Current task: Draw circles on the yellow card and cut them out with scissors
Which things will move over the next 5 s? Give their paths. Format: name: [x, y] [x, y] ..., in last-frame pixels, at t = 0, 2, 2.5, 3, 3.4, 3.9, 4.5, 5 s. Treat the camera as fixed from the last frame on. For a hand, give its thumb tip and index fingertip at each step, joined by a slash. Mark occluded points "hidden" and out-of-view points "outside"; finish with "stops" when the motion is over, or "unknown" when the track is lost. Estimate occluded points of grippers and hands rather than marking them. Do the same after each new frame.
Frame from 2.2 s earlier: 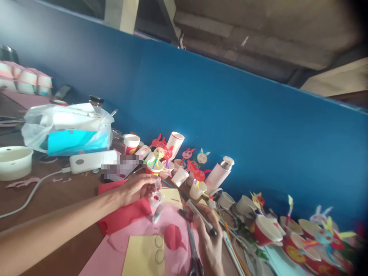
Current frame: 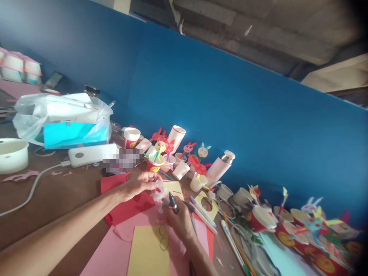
black marker pen: [173, 202] [195, 195] [192, 201] [224, 204] [193, 204] [190, 205] [181, 207] [178, 207]
black marker cap: [189, 206] [189, 206] [189, 206] [189, 206] [189, 206] [179, 202] [164, 186] [168, 189]
small clear bottle: [163, 207] [176, 188] stops
left hand: [160, 185]/[161, 183] [177, 183]/[180, 184] [174, 186]/[181, 180] unknown
right hand: [167, 206]/[168, 208] [192, 201]/[194, 202] [192, 211]/[189, 208] [216, 210]/[214, 212] [194, 211]/[193, 210] [184, 211]/[183, 214] [186, 213]/[183, 221] [184, 214]/[182, 220]

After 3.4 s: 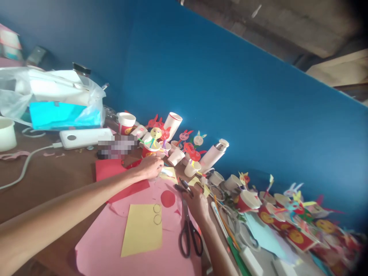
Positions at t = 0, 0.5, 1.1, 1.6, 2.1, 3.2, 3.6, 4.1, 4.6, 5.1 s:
yellow card with drawn circles: [143, 228] [143, 228] [143, 228] [143, 228] [143, 228] [143, 228] [144, 229] [159, 202] [168, 181] [170, 189]
black marker pen: [186, 187] [183, 187] [174, 188] [172, 188] [172, 192] [183, 187] [177, 189] [190, 193] stops
black marker cap: [179, 188] [173, 184] [158, 169] [161, 172] [166, 183] [178, 178] [169, 184] [179, 184] stops
left hand: [161, 167]/[160, 171] [171, 188]/[173, 184] [163, 169]/[162, 171] [165, 174]/[164, 174] [170, 185]/[169, 186] [154, 209]/[150, 205] [152, 204]/[147, 204] [162, 183]/[163, 176] [162, 172]/[160, 165] [163, 176]/[160, 177]
right hand: [186, 193]/[185, 192] [177, 191]/[176, 194] [179, 193]/[176, 200] [177, 194]/[174, 199] [175, 195]/[171, 201] [181, 193]/[181, 190] [181, 194]/[179, 188] [185, 190]/[182, 184] [186, 190]/[174, 187] [179, 190]/[178, 196]

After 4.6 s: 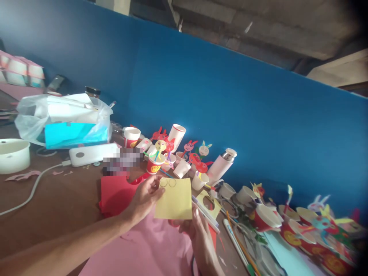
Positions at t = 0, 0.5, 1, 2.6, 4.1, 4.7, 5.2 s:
yellow card with drawn circles: [174, 199] [178, 207] [176, 194] [172, 181] [172, 177] [173, 180] [172, 181]
black-handled scissors: [194, 263] [194, 263] [194, 263] [180, 215] [171, 217] stops
left hand: [168, 188]/[166, 180] [169, 192]/[166, 193] [165, 184]/[161, 189] [162, 184]/[160, 184] [167, 190]/[163, 191] [168, 194]/[165, 195] [168, 195]/[166, 195]
right hand: [195, 208]/[181, 204] [187, 207]/[186, 214] [205, 248]/[207, 248] [174, 231]/[171, 213] [166, 227]/[164, 218] stops

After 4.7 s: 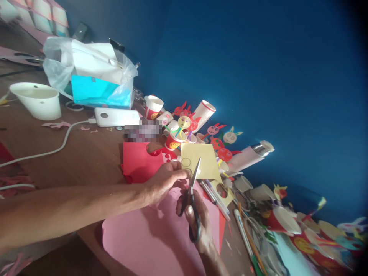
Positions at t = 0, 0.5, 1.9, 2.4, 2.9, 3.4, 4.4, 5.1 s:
yellow card with drawn circles: [200, 161] [199, 161] [199, 162] [200, 164] [200, 166] [200, 166] [200, 171] [201, 170]

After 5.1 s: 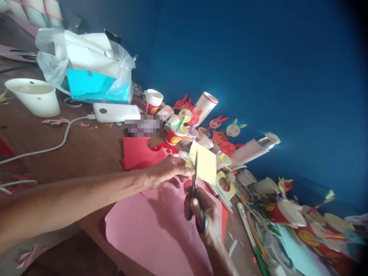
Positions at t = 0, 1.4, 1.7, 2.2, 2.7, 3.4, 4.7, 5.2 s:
yellow card with drawn circles: [202, 163] [205, 167] [204, 169] [205, 167] [205, 170] [205, 171] [201, 170] [201, 176]
left hand: [197, 172]/[190, 173] [188, 174]/[188, 174] [187, 174]/[187, 174] [190, 169]/[187, 172] [188, 172]/[185, 172] [191, 174]/[191, 172] [187, 173]/[186, 164] [191, 164]/[189, 168]
right hand: [192, 197]/[186, 192] [190, 201]/[183, 194] [190, 202]/[182, 195] [191, 201]/[182, 195] [191, 198]/[181, 194] [202, 198]/[186, 193] [199, 197]/[183, 195] [193, 196]/[181, 194]

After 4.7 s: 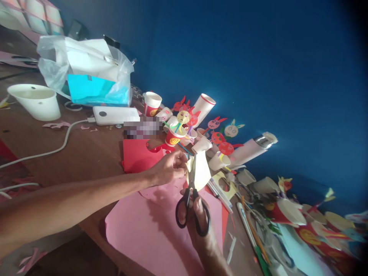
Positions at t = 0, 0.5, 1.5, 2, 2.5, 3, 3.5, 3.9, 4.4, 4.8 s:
yellow card with drawn circles: [200, 170] [200, 176] [206, 173] [202, 173] [202, 174] [197, 176] [197, 178] stops
left hand: [186, 173]/[185, 165] [189, 165]/[188, 169] [189, 170]/[186, 175] [188, 170]/[185, 174] [187, 170]/[184, 173] [184, 171]/[182, 175] [184, 172]/[181, 175] [182, 172]/[179, 175] [190, 170]/[183, 170] [187, 171]/[182, 172]
right hand: [197, 197]/[182, 196] [191, 197]/[180, 195] [190, 200]/[180, 195] [190, 199]/[180, 195] [190, 199]/[180, 197] [189, 201]/[179, 196] stops

